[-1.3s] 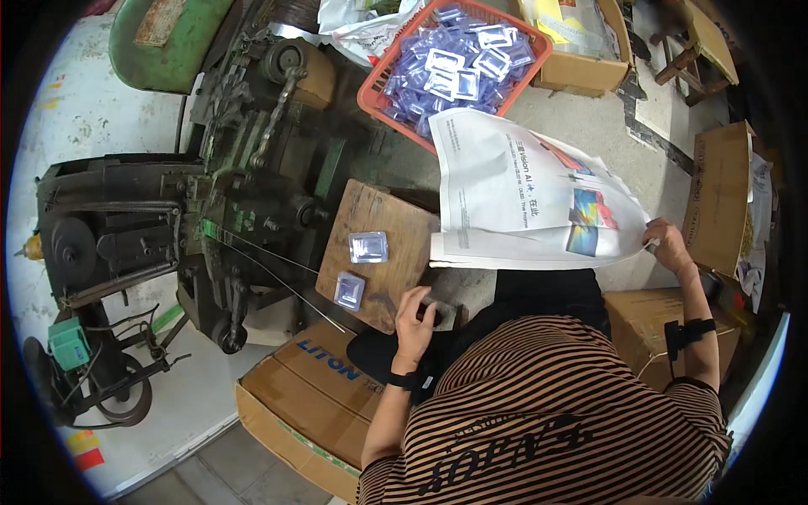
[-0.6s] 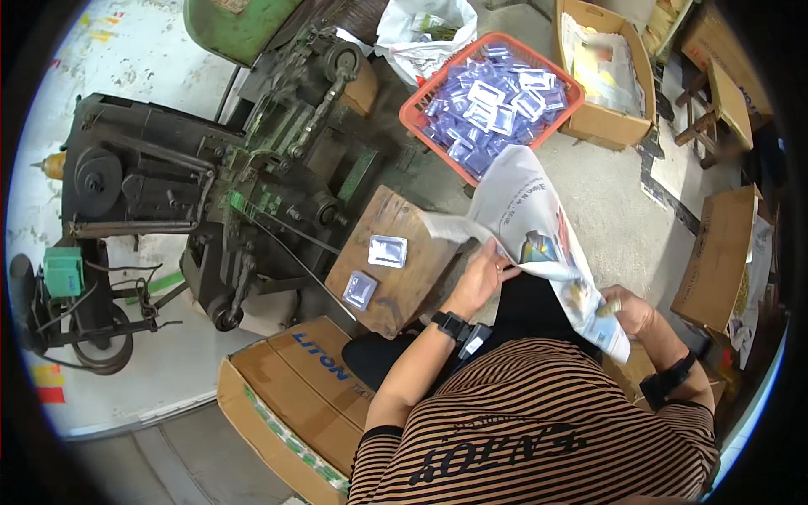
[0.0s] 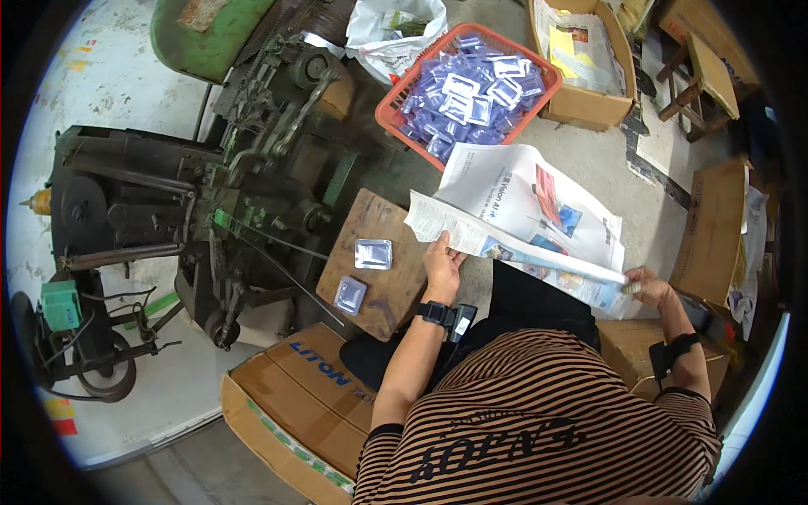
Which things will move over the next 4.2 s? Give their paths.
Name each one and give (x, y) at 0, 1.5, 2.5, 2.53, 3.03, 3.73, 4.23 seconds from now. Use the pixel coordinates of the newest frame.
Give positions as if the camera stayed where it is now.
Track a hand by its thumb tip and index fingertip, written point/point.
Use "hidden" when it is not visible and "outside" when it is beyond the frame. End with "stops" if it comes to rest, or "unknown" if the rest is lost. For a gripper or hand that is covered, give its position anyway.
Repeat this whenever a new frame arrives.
newspaper sheet with Samsung ad: (524, 225) (557, 191) (660, 138) (651, 140) (621, 74) (653, 57) (658, 100)
left hand: (447, 233)/(452, 232) (520, 238)/(530, 210) (553, 165)/(555, 143) (548, 162)/(550, 141) (457, 155)/(453, 132) (473, 185)/(447, 165) (482, 210)/(473, 187)
right hand: (622, 293)/(619, 287) (664, 215)/(665, 209) unknown

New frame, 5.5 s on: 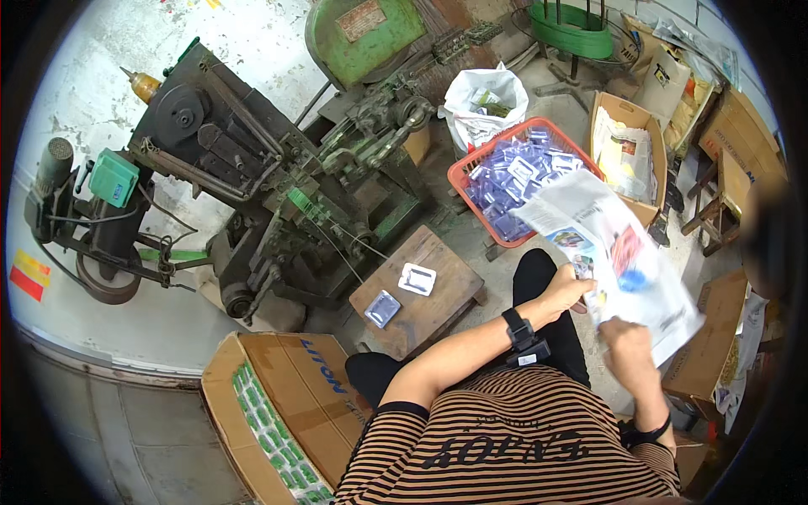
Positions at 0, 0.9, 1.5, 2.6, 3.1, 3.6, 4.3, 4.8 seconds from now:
newspaper sheet with Samsung ad: (612, 259) (174, 427) (215, 441) (289, 439) (303, 434) (296, 436) (282, 451) (272, 462)
left hand: (597, 277)/(600, 278) (149, 466)/(133, 456) (230, 465)/(228, 459) (279, 471)/(273, 460) (292, 492)/(292, 485) (283, 484)/(276, 481) (320, 461)/(290, 437) outside/(280, 502)
right hand: (607, 342)/(606, 334) (525, 315)/(519, 308) (478, 324)/(471, 316) (483, 332)/(479, 327) (475, 337)/(470, 330) (483, 333)/(478, 328) (490, 338)/(485, 333) (491, 330)/(485, 330)

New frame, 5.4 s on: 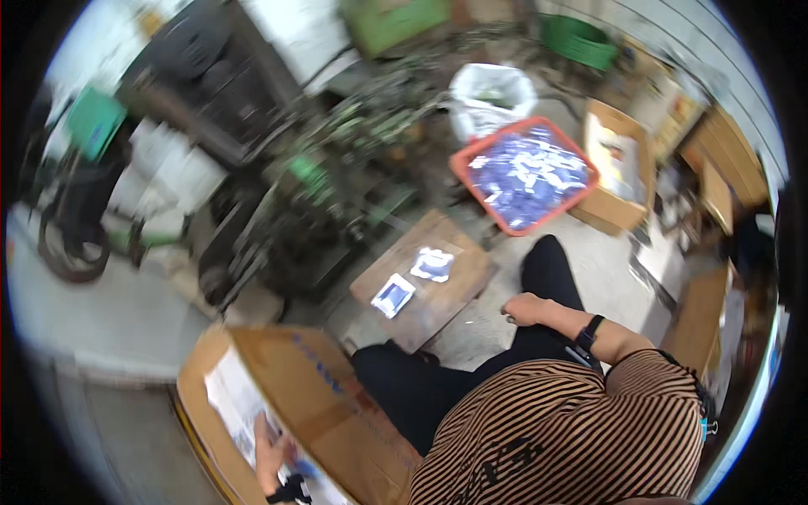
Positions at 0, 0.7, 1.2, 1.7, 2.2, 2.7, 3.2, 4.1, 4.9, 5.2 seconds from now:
yellow paper sheet: (609, 168) (609, 168) (609, 168) (605, 178) (618, 183) (556, 216) (472, 360) (335, 489) (365, 503) outside
left hand: (290, 438)/(272, 420) (313, 385)/(284, 368) (409, 290)/(389, 280) (462, 301)/(444, 302) (462, 322)/(453, 325) (460, 379)/(458, 376) (467, 372)/(449, 348) outside outside outside
right hand: (511, 319)/(509, 315) (601, 241)/(597, 239) (606, 192)/(605, 187) (601, 206)/(602, 191) (631, 186)/(633, 187) (570, 208)/(562, 205) (461, 327)/(464, 339) (332, 495)/(315, 498) (349, 488)/(336, 492) (446, 343)/(431, 342)

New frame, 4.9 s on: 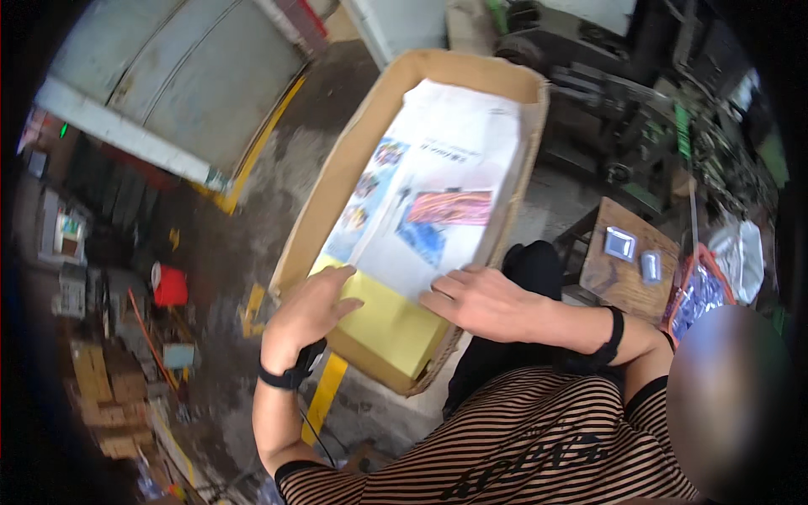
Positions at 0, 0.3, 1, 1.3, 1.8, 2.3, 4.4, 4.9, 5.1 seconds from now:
newspaper sheet with Samsung ad: (429, 196) (429, 196) (426, 186) (426, 191) (421, 176) stops
yellow paper sheet: (379, 316) (348, 298) stops
small clear plastic box: (650, 265) (650, 265) (650, 265) (650, 265) (650, 272) (657, 304) (603, 278) (609, 276) (617, 277)
bunch of green paper clips: (682, 129) (682, 129) (682, 129) (682, 129) (682, 129) (682, 129) (682, 129) (682, 129) (683, 171)
left hand: (360, 305)/(357, 271) (479, 399)/(506, 356) (485, 144)/(481, 111) (504, 155)/(511, 125) (592, 89)/(584, 67) (644, 284)/(640, 283) (580, 263)/(589, 284) (583, 264)/(593, 284) (595, 265)/(603, 283)
right hand: (460, 309)/(445, 298) (623, 317)/(618, 303) (648, 286)/(659, 272) (650, 291)/(653, 287) (642, 281)/(644, 275) (640, 302)/(636, 303) (689, 143)/(684, 119) (688, 152)/(680, 136) (685, 166)/(678, 157)

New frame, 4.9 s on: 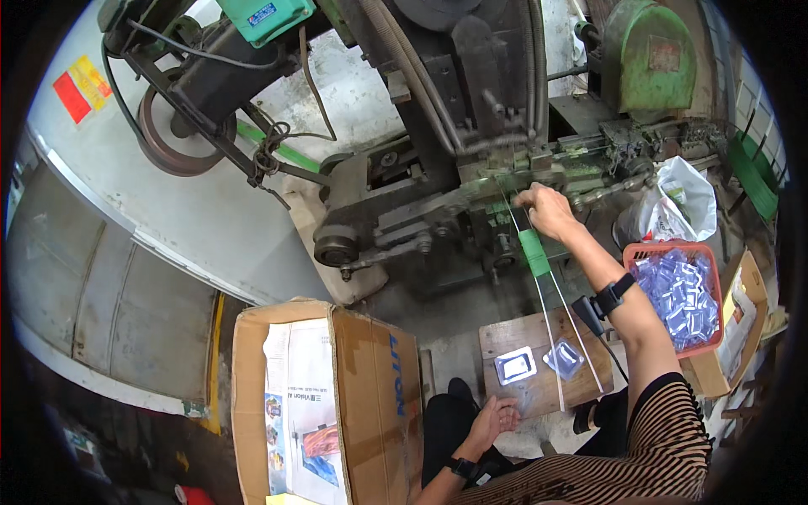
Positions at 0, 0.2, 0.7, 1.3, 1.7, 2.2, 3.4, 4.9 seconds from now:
small clear plastic box: (511, 407) (516, 407) (566, 407) (571, 388) (581, 422) (540, 459) (340, 335) hidden
bunch of green paper clips: (533, 252) (536, 250) (560, 342) (571, 374) (578, 408) (535, 438) (348, 328) hidden
left hand: (492, 397)/(515, 402) (500, 394)/(524, 396) (541, 379)/(569, 379) (550, 350)/(569, 351) (570, 385)/(582, 383) (529, 408)/(539, 411) (355, 337)/(339, 312) (673, 414)/(660, 417)
right hand: (538, 210)/(520, 200) (543, 231)/(530, 227) (558, 317)/(559, 312) (584, 361)/(576, 351) (595, 401)/(591, 389) (620, 431)/(617, 411) (583, 454)/(583, 440) (663, 375)/(658, 378)

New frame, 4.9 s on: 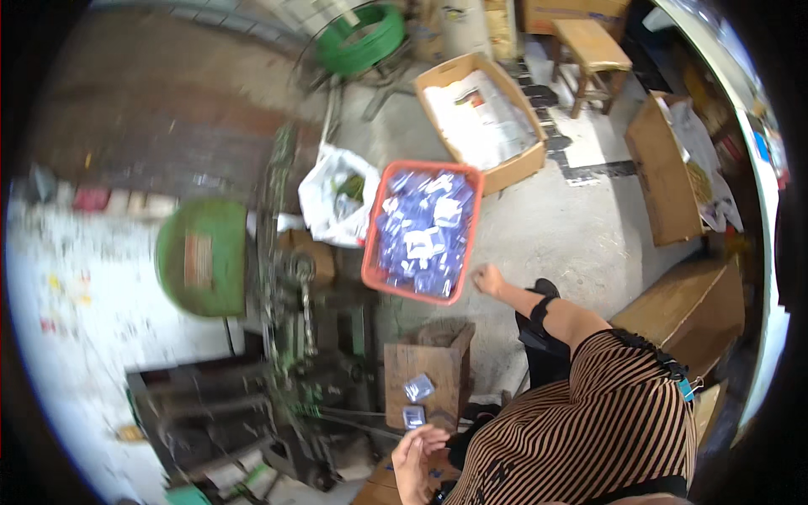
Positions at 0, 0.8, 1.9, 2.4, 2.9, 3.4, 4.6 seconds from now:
left hand: (423, 434)/(433, 425) (604, 206)/(602, 211) (596, 26)/(599, 34) (625, 5)/(625, 12) (680, 29)/(685, 30) (683, 37)/(690, 37) (681, 33)/(689, 36)
right hand: (479, 276)/(480, 281) (635, 373)/(633, 375) (682, 219)/(681, 223) (704, 136)/(703, 138) (719, 77)/(721, 77) unknown

